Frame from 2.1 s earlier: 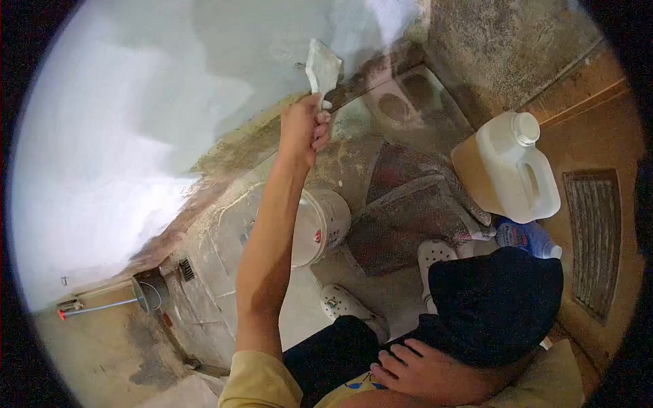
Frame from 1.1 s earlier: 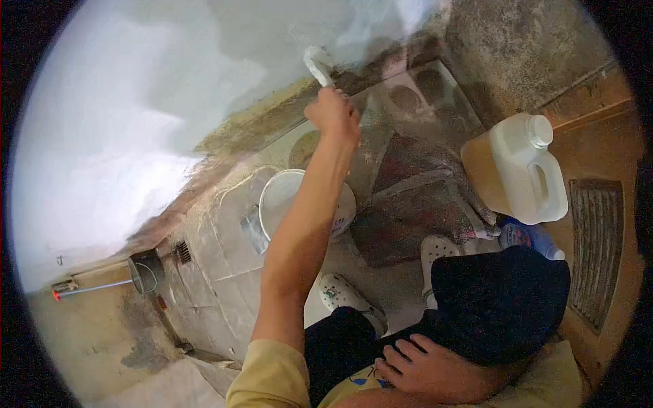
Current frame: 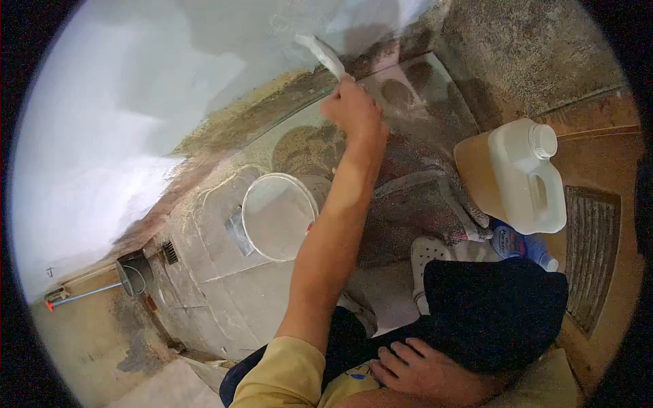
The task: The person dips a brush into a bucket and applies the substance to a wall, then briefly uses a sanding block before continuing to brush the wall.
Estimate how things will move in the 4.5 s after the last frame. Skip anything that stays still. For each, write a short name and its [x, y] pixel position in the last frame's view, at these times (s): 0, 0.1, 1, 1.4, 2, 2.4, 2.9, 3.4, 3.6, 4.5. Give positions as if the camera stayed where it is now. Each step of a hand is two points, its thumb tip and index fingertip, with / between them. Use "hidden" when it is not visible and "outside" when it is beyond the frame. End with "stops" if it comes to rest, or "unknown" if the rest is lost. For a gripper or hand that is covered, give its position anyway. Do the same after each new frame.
wide paint-covered brush: [330, 59] [320, 65] [438, 220] [402, 249] [424, 221] [405, 194] [380, 185] [385, 248] [389, 256] [240, 240]
flat grey rectangular scraper: [240, 234] [240, 234] [240, 234] [240, 234] [242, 233] [248, 279] hidden hidden hidden hidden
left hand: [342, 72]/[355, 86] [335, 76]/[349, 87] [413, 284]/[434, 295] [375, 343]/[402, 330] [245, 238]/[227, 211] [236, 279]/[223, 282] [313, 354]/[311, 354] [189, 276]/[192, 292] [248, 269]/[251, 263] [239, 281]/[244, 281]
right hand: [388, 387]/[380, 363] [391, 383]/[381, 361] [400, 363]/[455, 293] [416, 349]/[415, 311] [419, 327]/[417, 302] [415, 298]/[408, 284] [391, 278]/[388, 267] [398, 354]/[391, 330] [395, 365]/[390, 339] [357, 369]/[358, 337]

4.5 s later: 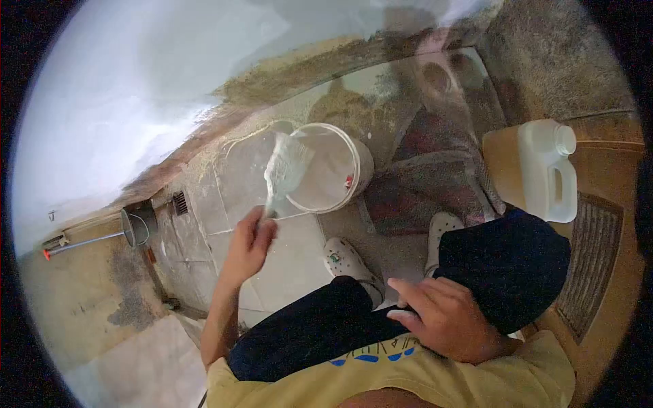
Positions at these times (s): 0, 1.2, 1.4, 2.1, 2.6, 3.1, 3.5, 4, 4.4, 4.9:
wide paint-covered brush: [282, 178] [328, 179] [310, 181] [492, 12] [505, 5] outside [504, 2] outside outside outside
left hand: [274, 220]/[278, 222] [310, 185]/[311, 180] [276, 200]/[280, 194] [477, 24]/[465, 18] [503, 33]/[496, 25] [493, 24]/[484, 21] [496, 21]/[486, 21] [489, 16]/[480, 14] [495, 25]/[490, 17] [502, 20]/[494, 11]
right hand: [392, 316]/[398, 281] [411, 330]/[399, 307] [414, 338]/[401, 315] [405, 364]/[388, 344] [415, 364]/[392, 349] [416, 388]/[401, 370] [426, 384]/[414, 368] [414, 371]/[404, 356] [411, 366]/[400, 350] [392, 379]/[378, 360]

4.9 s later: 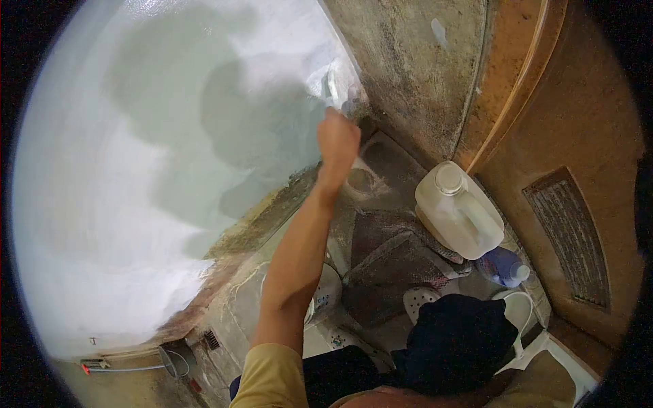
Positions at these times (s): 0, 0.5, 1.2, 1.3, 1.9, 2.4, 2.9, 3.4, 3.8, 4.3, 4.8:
wide paint-covered brush: [336, 92] [344, 113] [330, 63] [330, 60] [331, 55] [330, 65] [341, 78] [338, 101] [332, 59] [327, 61] [325, 65]
left hand: [348, 117]/[339, 115] [340, 135]/[331, 139] [329, 79]/[323, 85] [334, 79]/[326, 84] [334, 68]/[337, 69] [337, 81]/[342, 84] [344, 94]/[349, 100] [341, 116]/[351, 126] [336, 71]/[342, 79] [333, 79]/[338, 85] [328, 82]/[333, 87]
right hand: outside outside outside outside outside/[351, 407] outside outside outside/[346, 407] outside/[340, 405] stops

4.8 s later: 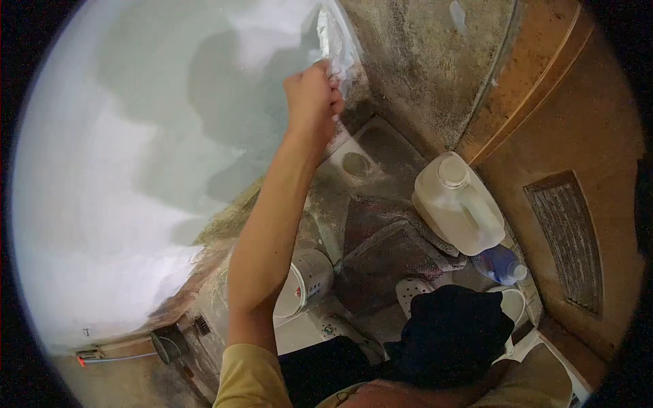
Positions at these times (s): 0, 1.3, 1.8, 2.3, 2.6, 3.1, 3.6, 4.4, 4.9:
wide paint-covered brush: [326, 43] [314, 80] [314, 91] [331, 87] [313, 74] [325, 115] [324, 113] [302, 118] [306, 149]
left hand: [328, 60]/[334, 66] [316, 102]/[321, 105] [312, 107]/[317, 117] [325, 108]/[331, 117] [312, 93]/[318, 98] [322, 138]/[328, 140] [322, 129]/[327, 143] [296, 138]/[306, 153] [309, 168]/[305, 177]
right hand: outside/[333, 403] outside outside outside/[336, 407] outside/[333, 404] outside/[346, 403] outside/[348, 406] outside outside

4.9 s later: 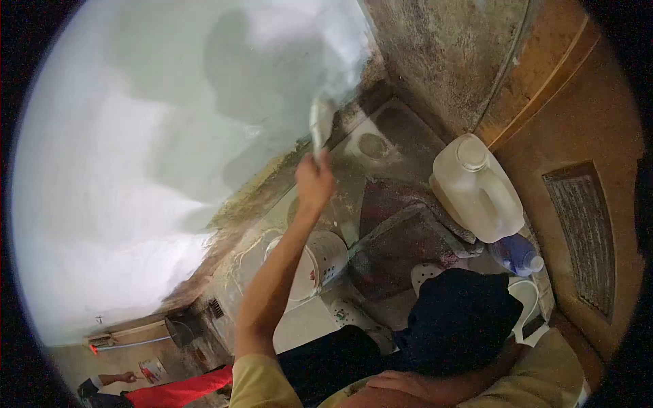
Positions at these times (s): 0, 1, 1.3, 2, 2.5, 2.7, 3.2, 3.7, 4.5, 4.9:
wide paint-covered brush: [320, 129] [269, 150] [267, 120] [303, 146] [246, 205] [263, 187] [278, 162] [258, 230] [279, 273] [298, 259]
left hand: [324, 148]/[319, 158] [269, 178]/[268, 188] [268, 142]/[267, 154] [299, 168]/[295, 175] [248, 222]/[248, 230] [264, 208]/[262, 216] [277, 182]/[274, 190] [251, 248]/[247, 261] [270, 286]/[269, 288] [292, 264]/[292, 265]
right hand: outside/[361, 406] [372, 403]/[352, 386] [369, 401]/[349, 384] [375, 401]/[355, 389] [378, 397]/[359, 379] [376, 392]/[355, 377] [359, 395]/[354, 380] [379, 399]/[367, 380] [374, 375]/[359, 362] [359, 372]/[344, 358]

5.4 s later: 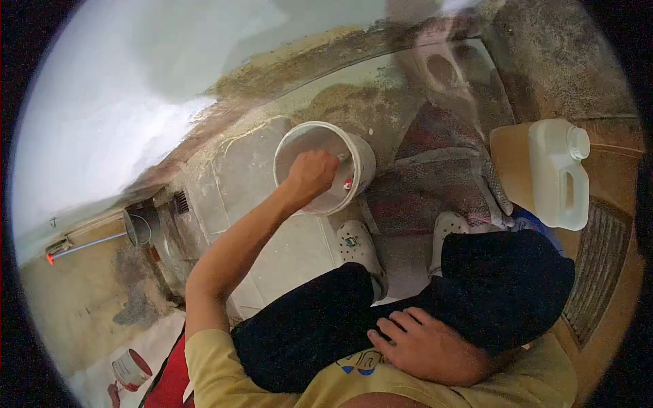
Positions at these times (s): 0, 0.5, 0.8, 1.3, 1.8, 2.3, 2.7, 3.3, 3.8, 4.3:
wide paint-covered brush: [341, 157] [313, 175] [287, 173] [318, 134] [469, 39] [502, 18] outside [513, 3] outside outside
left hand: [325, 172]/[325, 166] [292, 190]/[284, 190] [275, 199]/[260, 203] [304, 164]/[290, 184] [450, 70]/[433, 95] [493, 26]/[474, 30] [504, 7]/[490, 11] [509, 16]/[494, 21] [519, 9]/[504, 14] [515, 15]/[500, 17]
right hand: [391, 350]/[380, 330] [406, 351]/[394, 332] [410, 351]/[398, 333] [412, 356]/[398, 337] [410, 360]/[399, 342] [415, 360]/[400, 342] [411, 357]/[394, 338] [416, 377]/[402, 364] [388, 375]/[380, 361] [390, 369]/[382, 357]

